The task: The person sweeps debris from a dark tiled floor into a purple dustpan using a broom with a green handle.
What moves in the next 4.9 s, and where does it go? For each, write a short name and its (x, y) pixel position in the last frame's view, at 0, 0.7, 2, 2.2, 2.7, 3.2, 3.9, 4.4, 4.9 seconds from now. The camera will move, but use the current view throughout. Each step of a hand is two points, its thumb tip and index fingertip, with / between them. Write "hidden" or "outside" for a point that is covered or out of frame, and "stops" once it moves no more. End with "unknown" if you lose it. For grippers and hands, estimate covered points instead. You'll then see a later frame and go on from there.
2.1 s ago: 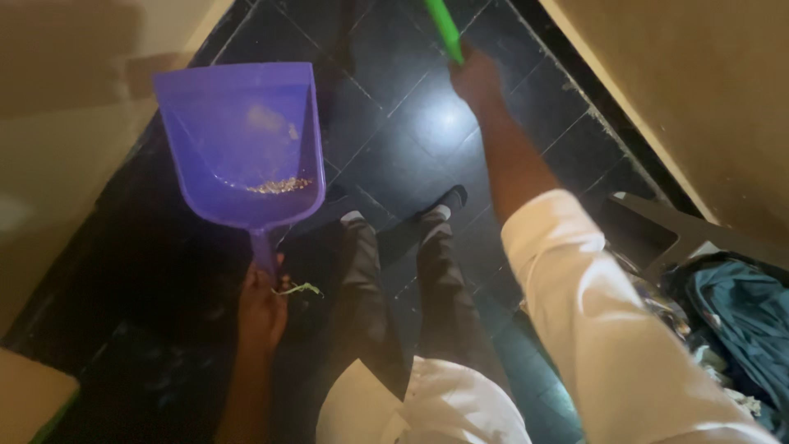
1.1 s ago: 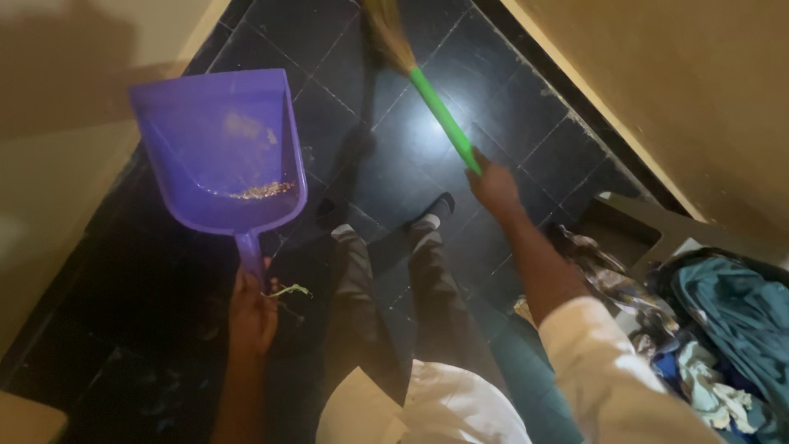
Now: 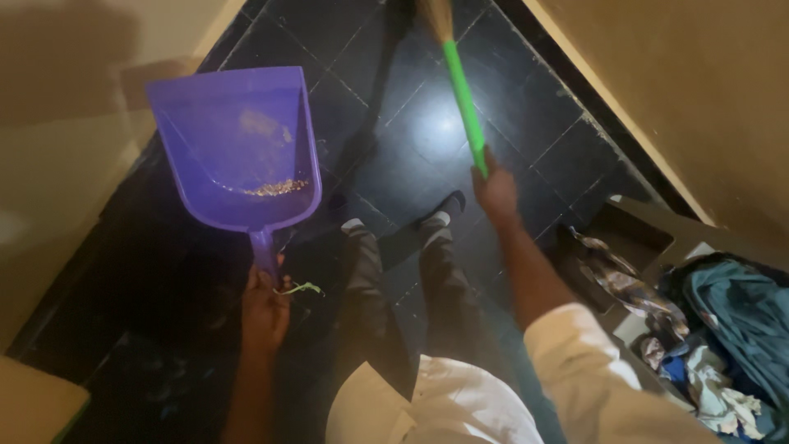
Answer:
purple dustpan: (239, 158) (244, 149) (252, 148) (253, 145) (256, 140) (223, 143) (218, 114) (221, 126) (220, 118)
grass broom with green handle: (452, 55) (441, 108) (433, 84) (460, 87) (408, 104) (430, 117) (359, 105) (383, 30) (429, 15)
left hand: (262, 272)/(265, 253) (265, 266)/(268, 244) (273, 269)/(275, 246) (272, 265)/(274, 243) (274, 260)/(276, 238) (248, 266)/(251, 244) (237, 243)/(242, 220) (238, 251)/(243, 229) (233, 242)/(243, 223)
right hand: (473, 169)/(488, 145) (472, 234)/(486, 212) (480, 179)/(493, 156) (493, 207)/(508, 191) (425, 205)/(430, 197) (422, 219)/(425, 220) (424, 193)/(433, 176) (410, 145)/(421, 136) (445, 136)/(461, 118)

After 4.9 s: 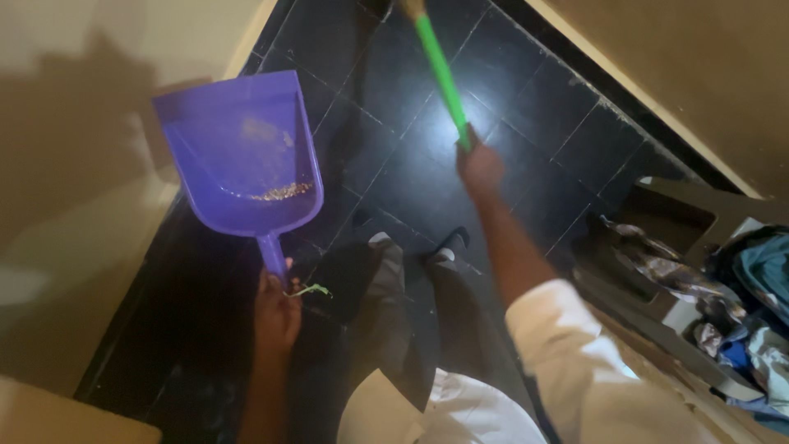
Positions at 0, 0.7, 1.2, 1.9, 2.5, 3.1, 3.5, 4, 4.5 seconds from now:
purple dustpan: (244, 163) (251, 159) (248, 159) (241, 189) (244, 215) (250, 190) (246, 189) (256, 181) (261, 190)
grass broom with green handle: (427, 32) (491, 76) (428, 87) (437, 90) (423, 28) (397, 79) (447, 108) (424, 155) (495, 105)
left hand: (270, 278)/(276, 257) (277, 275)/(279, 255) (279, 281)/(284, 258) (283, 311)/(285, 284) (278, 321)/(282, 297) (285, 302)/(288, 280) (285, 302)/(285, 282) (288, 298)/(290, 277) (299, 304)/(300, 283)
right hand: (458, 145)/(472, 125) (505, 180)/(521, 161) (457, 196)/(471, 177) (467, 184)/(478, 164) (481, 97)/(484, 70) (428, 157)/(434, 151) (493, 236)/(504, 222) (490, 233)/(500, 220) (523, 222)/(537, 215)

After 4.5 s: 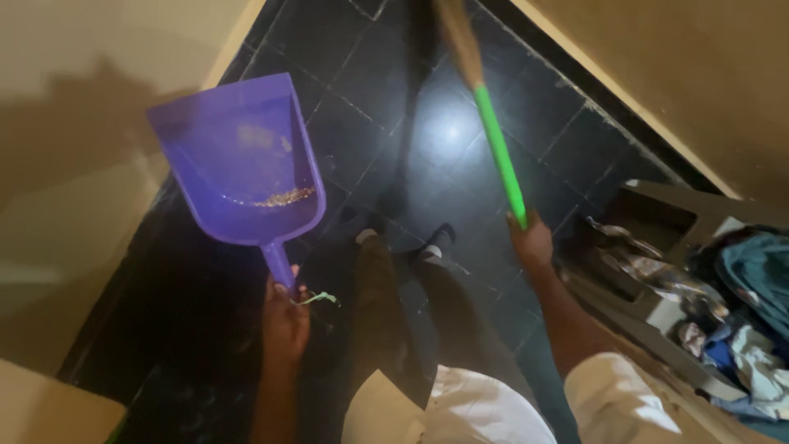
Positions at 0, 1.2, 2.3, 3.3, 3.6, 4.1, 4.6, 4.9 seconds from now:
purple dustpan: (244, 169) (220, 89) (45, 80) outside outside outside outside outside
grass broom with green handle: (482, 96) (452, 143) (575, 92) (462, 45) (492, 27) (451, 16) (443, 41) (450, 54)
left hand: (279, 286)/(281, 267) (251, 244)/(257, 214) (179, 305)/(177, 250) (132, 206)/(145, 168) (110, 198)/(133, 156) (113, 161)/(125, 121) (106, 99)/(127, 68) (160, 85)/(180, 57)
right hand: (509, 213)/(524, 207) (467, 212)/(476, 233) (630, 189)/(640, 190) (522, 132)/(534, 139) (525, 108)/(541, 105) (492, 93)/(505, 94) (481, 103)/(497, 107) (507, 156)/(520, 153)

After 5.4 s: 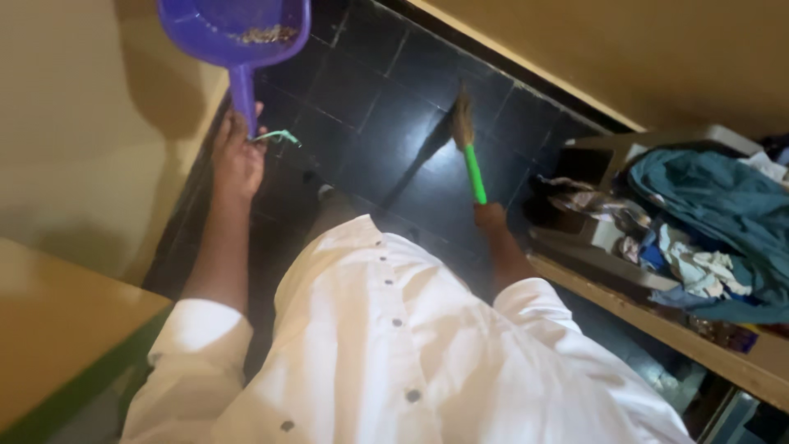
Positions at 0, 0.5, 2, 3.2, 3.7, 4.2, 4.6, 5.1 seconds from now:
purple dustpan: (235, 25) (307, 121) (352, 290) (343, 175) (338, 139) (289, 133) (302, 129) (299, 131)
grass broom with green handle: (470, 150) (432, 177) (486, 358) (495, 284) (526, 252) (455, 206) (492, 220) (425, 187)
left hand: (238, 116)/(240, 99) (293, 219)/(295, 202) (315, 363)/(321, 342) (301, 268)/(303, 245) (299, 233)/(304, 214) (261, 234)/(265, 215) (275, 221)/(278, 200) (266, 222)/(274, 203)
right hand: (474, 199)/(481, 210) (453, 232)/(460, 237) (471, 403)/(475, 406) (478, 319)/(482, 326) (496, 297)/(500, 300) (448, 257)/(455, 259) (473, 275)/(478, 279) (436, 244)/(442, 244)

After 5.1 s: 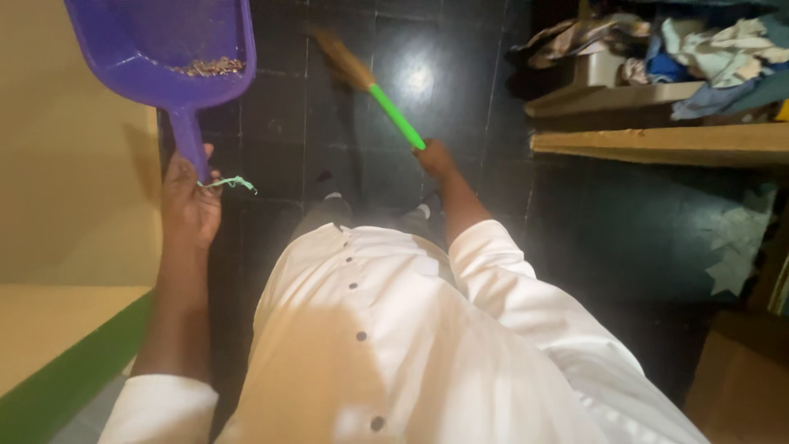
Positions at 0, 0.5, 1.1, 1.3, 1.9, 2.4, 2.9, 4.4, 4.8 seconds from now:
purple dustpan: (166, 44) (155, 17) (154, 66) (131, 13) outside (122, 10) (91, 33) outside outside
grass broom with green handle: (376, 91) (467, 101) (423, 116) (416, 89) (451, 99) (400, 43) (412, 80) (400, 63) (356, 49)
left hand: (182, 161)/(189, 142) (185, 143)/(189, 122) (193, 164)/(195, 147) (161, 114)/(166, 96) (133, 113)/(127, 96) (165, 123)/(167, 105) (135, 134)/(136, 116) (65, 62)/(75, 48) (49, 89)/(64, 80)
right hand: (412, 148)/(420, 148) (485, 170)/(494, 170) (458, 164)/(469, 177) (455, 153)/(471, 162) (461, 142)/(473, 150) (440, 105)/(446, 109) (432, 130)/(436, 127) (423, 128)/(432, 135) (385, 109)/(393, 109)

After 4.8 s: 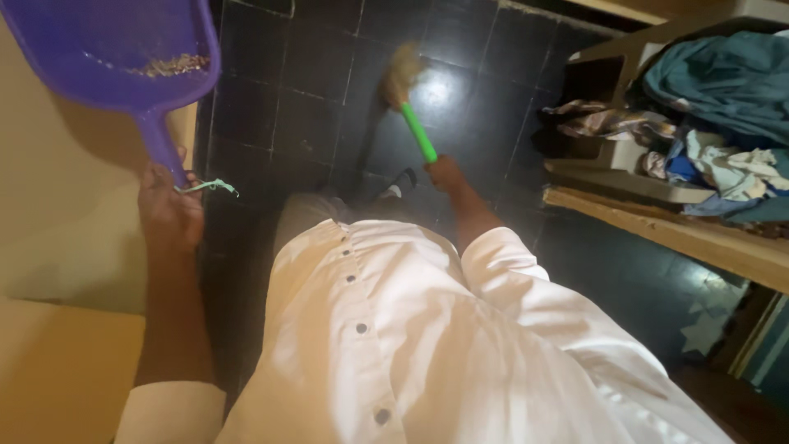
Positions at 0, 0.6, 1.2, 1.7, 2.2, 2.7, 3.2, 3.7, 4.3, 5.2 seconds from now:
purple dustpan: (123, 44) outside outside (42, 3) outside (178, 23) (231, 52) (274, 134) (284, 196) (289, 207)
grass broom with green handle: (407, 110) (405, 95) (330, 41) (338, 58) (407, 97) (427, 146) (453, 148) (488, 229) (464, 208) (523, 204)
left hand: (155, 168)/(163, 152) (78, 101)/(87, 82) (54, 127)/(70, 113) (71, 130)/(88, 116) (100, 106)/(114, 90) (177, 135)/(186, 118) (229, 167)/(234, 145) (260, 203)/(268, 182) (279, 266)/(280, 246) (283, 274)/(283, 252)
right hand: (425, 168)/(431, 168) (412, 148)/(420, 154) (355, 117)/(365, 117) (349, 124)/(352, 118) (414, 177)/(429, 176) (429, 200)/(438, 203) (465, 224)/(473, 216) (478, 266)/(482, 273) (469, 277)/(476, 272) (504, 261)/(511, 262)

